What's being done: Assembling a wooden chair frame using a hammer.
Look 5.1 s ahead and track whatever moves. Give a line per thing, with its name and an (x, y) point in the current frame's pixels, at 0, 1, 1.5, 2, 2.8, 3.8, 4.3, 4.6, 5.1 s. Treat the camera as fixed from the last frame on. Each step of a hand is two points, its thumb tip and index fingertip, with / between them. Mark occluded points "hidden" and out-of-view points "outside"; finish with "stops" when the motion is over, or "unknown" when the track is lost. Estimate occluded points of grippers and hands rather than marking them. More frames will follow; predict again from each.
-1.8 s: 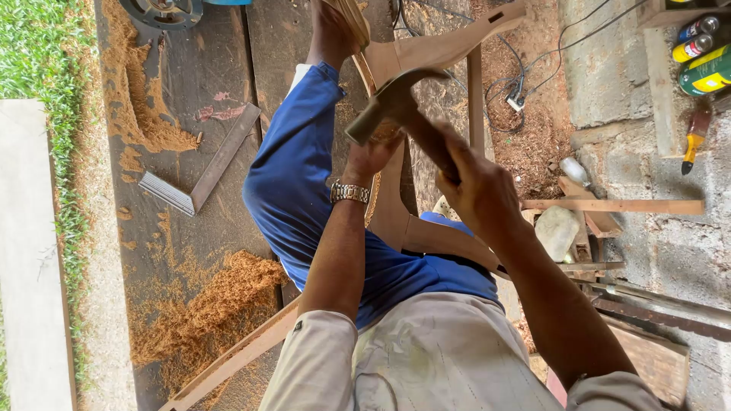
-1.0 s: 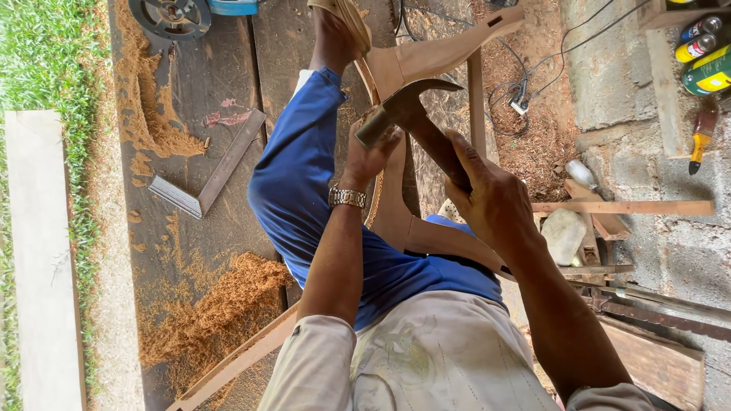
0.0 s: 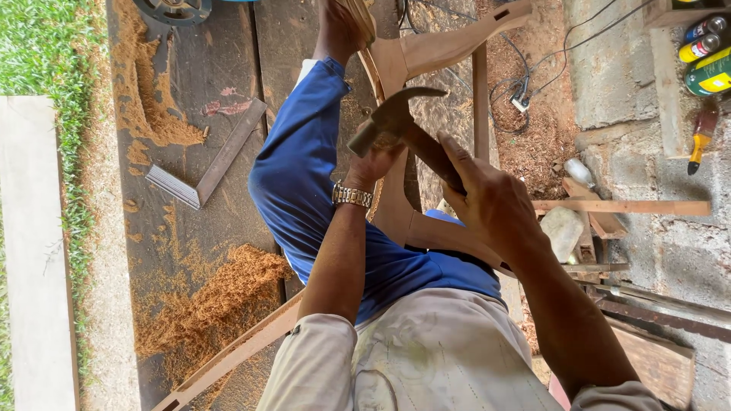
claw hammer with dark handle: (415, 137) (431, 130) (432, 130) (435, 135) (418, 151) (434, 140) (436, 138) (416, 158) (419, 154)
left hand: (407, 143)/(394, 120) (409, 138)/(404, 123) (411, 142)/(404, 123) (410, 151)/(407, 134) (415, 151)/(410, 129) (408, 152)/(401, 138) (412, 155)/(404, 138) (410, 158)/(399, 131) (417, 161)/(411, 141)
right hand: (446, 186)/(446, 134) (455, 185)/(464, 130) (453, 181)/(465, 126) (459, 186)/(462, 137) (447, 201)/(447, 144) (457, 194)/(467, 139) (460, 190)/(472, 136) (447, 199)/(444, 153) (455, 196)/(452, 152)

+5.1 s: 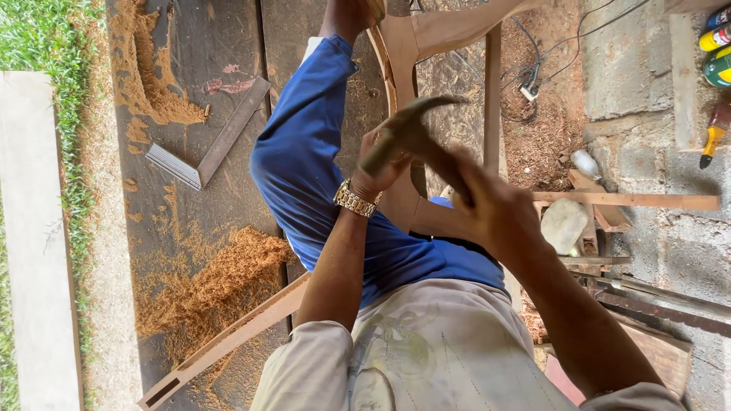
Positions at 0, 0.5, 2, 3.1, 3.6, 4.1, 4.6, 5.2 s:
claw hammer with dark handle: (424, 146) (471, 131) (428, 205) (424, 208) (421, 208) (424, 209) (429, 215) (430, 212)
chisel with round wooden handle: (387, 140) (382, 137) (377, 139) (381, 154) (378, 154) (377, 153) (351, 113) (375, 73)
left hand: (421, 152)/(415, 132) (416, 151)/(408, 125) (411, 130)/(401, 128) (419, 141)/(409, 139) (417, 142)/(406, 137) (418, 141)/(405, 132) (394, 94)/(380, 91) (412, 73)/(402, 74)
right hand: (460, 191)/(458, 145) (488, 184)/(505, 131) (435, 232)/(451, 220) (434, 237)/(448, 223) (431, 237)/(445, 222) (434, 237)/(448, 221) (441, 241)/(454, 225) (443, 240)/(455, 225)

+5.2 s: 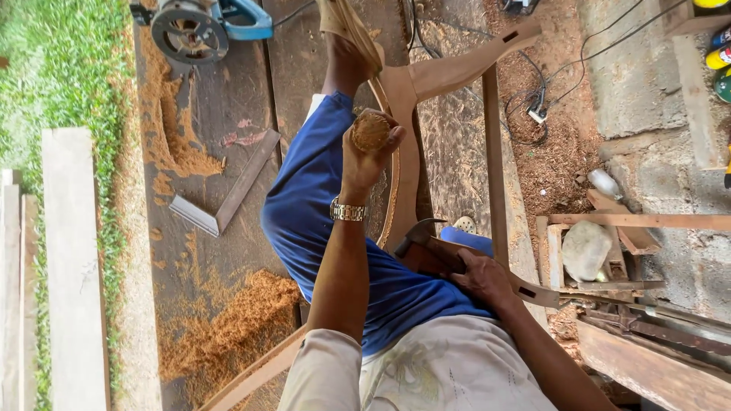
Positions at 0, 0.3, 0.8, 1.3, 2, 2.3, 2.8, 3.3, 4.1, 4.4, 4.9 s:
claw hammer with dark handle: (437, 249) (435, 251) (435, 252) (436, 253) (472, 115) (417, 131) (444, 112) (490, 85) (420, 135) (429, 139) (443, 135)
chisel with round wooden handle: (370, 131) (372, 130) (376, 120) (379, 119) (390, 126) (393, 130) (397, 128) (396, 126) (397, 137) (371, 120) (372, 121)
left hand: (402, 129)/(394, 130) (404, 124)/(394, 133) (409, 115)/(401, 122) (409, 114)/(401, 119) (419, 128)/(411, 117) (418, 133)/(410, 119) (419, 130)/(414, 112) (421, 126)/(415, 123) (423, 141)/(409, 124) (397, 127)/(376, 112) (394, 115)/(395, 117)
right hand: (452, 276)/(463, 261) (449, 277)/(461, 262) (450, 278)/(460, 262) (450, 280)/(459, 262) (464, 180)/(503, 126) (438, 182)/(447, 138) (452, 169)/(480, 119) (471, 149)/(530, 80) (444, 183)/(455, 132) (451, 192)/(464, 144) (462, 196)/(480, 145)

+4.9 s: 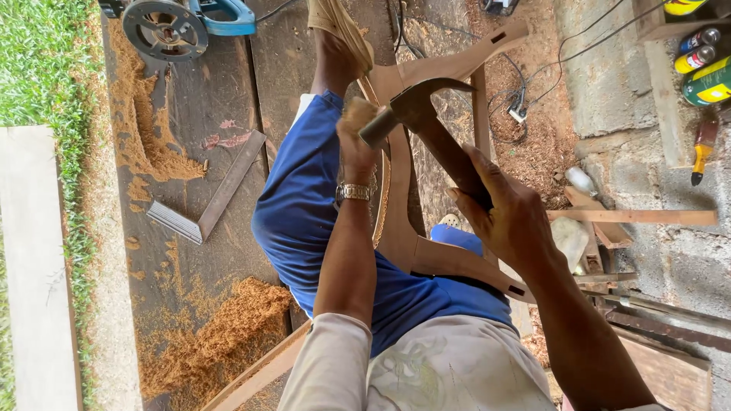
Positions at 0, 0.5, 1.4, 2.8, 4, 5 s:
claw hammer with dark handle: (434, 135) (440, 130) (434, 120) (412, 126) (475, 158) (422, 88)
chisel with round wooden handle: (359, 118) (365, 110) (368, 109) hidden (358, 108) (380, 101)
left hand: (381, 112)/(381, 113) (384, 115)/(369, 100) (395, 112)/(378, 100) (399, 118)/(393, 109) (387, 100)/(375, 109) (405, 102)/(396, 97)
right hand: (454, 197)/(472, 146) (452, 192)/(474, 140) (447, 183)/(471, 128) (429, 171)/(441, 124) (469, 211)/(493, 174) (425, 150)/(445, 98)

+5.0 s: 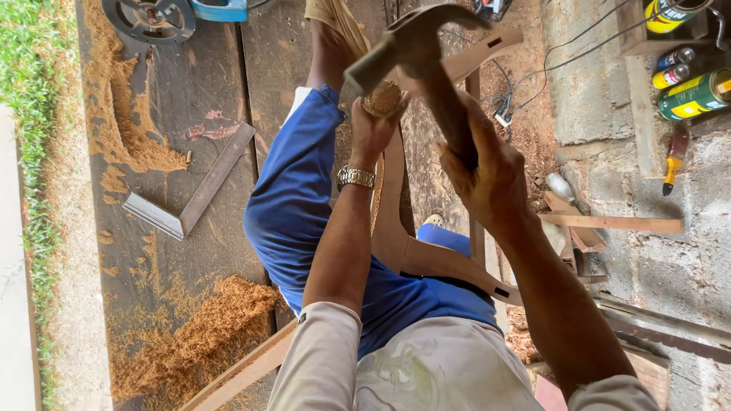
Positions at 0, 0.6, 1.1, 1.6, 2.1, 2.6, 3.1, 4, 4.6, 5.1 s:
claw hammer with dark handle: (436, 87) (474, 147) (480, 172) (478, 176) (478, 176) (478, 176) (477, 177) (446, 147) (549, 113) (413, 153)
chisel with round wooden handle: (383, 98) (371, 96) (381, 126) (375, 125) (376, 121) (378, 112) (379, 111) (396, 143) (381, 145) (380, 150)
left hand: (409, 100)/(399, 95) (399, 89)/(385, 98) (413, 127)/(401, 129) (407, 123)/(394, 135) (407, 120)/(394, 132) (411, 113)/(399, 124) (411, 113)/(397, 124) (420, 151)/(412, 131) (412, 145)/(401, 133) (407, 152)/(404, 139)
right hand: (436, 149)/(460, 97) (469, 199)/(494, 156) (479, 222)/(504, 182) (477, 225)/(504, 184) (478, 227)/(504, 186) (476, 227)/(502, 185) (476, 228)/(501, 186) (456, 206)/(483, 154) (493, 202)/(569, 145) (448, 210)/(455, 153)

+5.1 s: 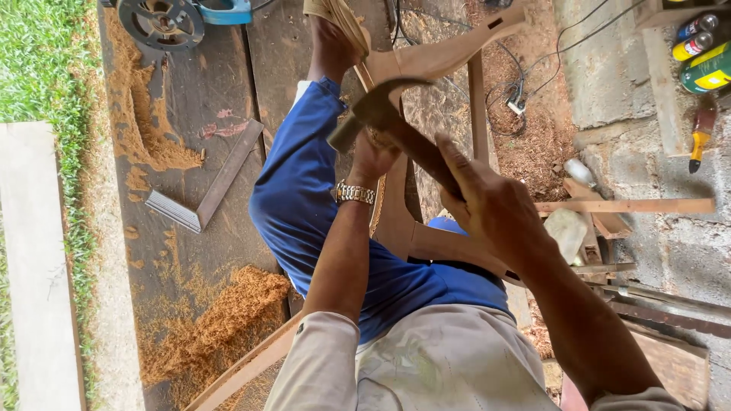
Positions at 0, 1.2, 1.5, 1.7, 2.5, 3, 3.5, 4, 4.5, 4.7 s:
claw hammer with dark handle: (403, 135) (417, 134) (445, 129) (448, 130) (454, 135) (453, 136) (453, 135) (451, 139) (445, 141) (445, 141)
chisel with round wooden handle: (380, 137) (381, 139) (361, 124) (361, 118) (371, 121) (371, 119) (372, 118) stops
left hand: (407, 137)/(404, 125) (402, 138)/(391, 119) (372, 116)/(368, 120) (386, 113)/(383, 114) (394, 129)/(392, 122) (397, 124)/(396, 119) (399, 125)/(398, 119) (397, 128)/(394, 119) (399, 133)/(378, 110) (401, 132)/(385, 112)
right hand: (441, 191)/(443, 132) (454, 188)/(453, 132) (466, 185)/(478, 137) (467, 186)/(479, 140) (471, 191)/(485, 144) (468, 193)/(484, 147) (469, 194)/(485, 146) (469, 195)/(482, 149) stops

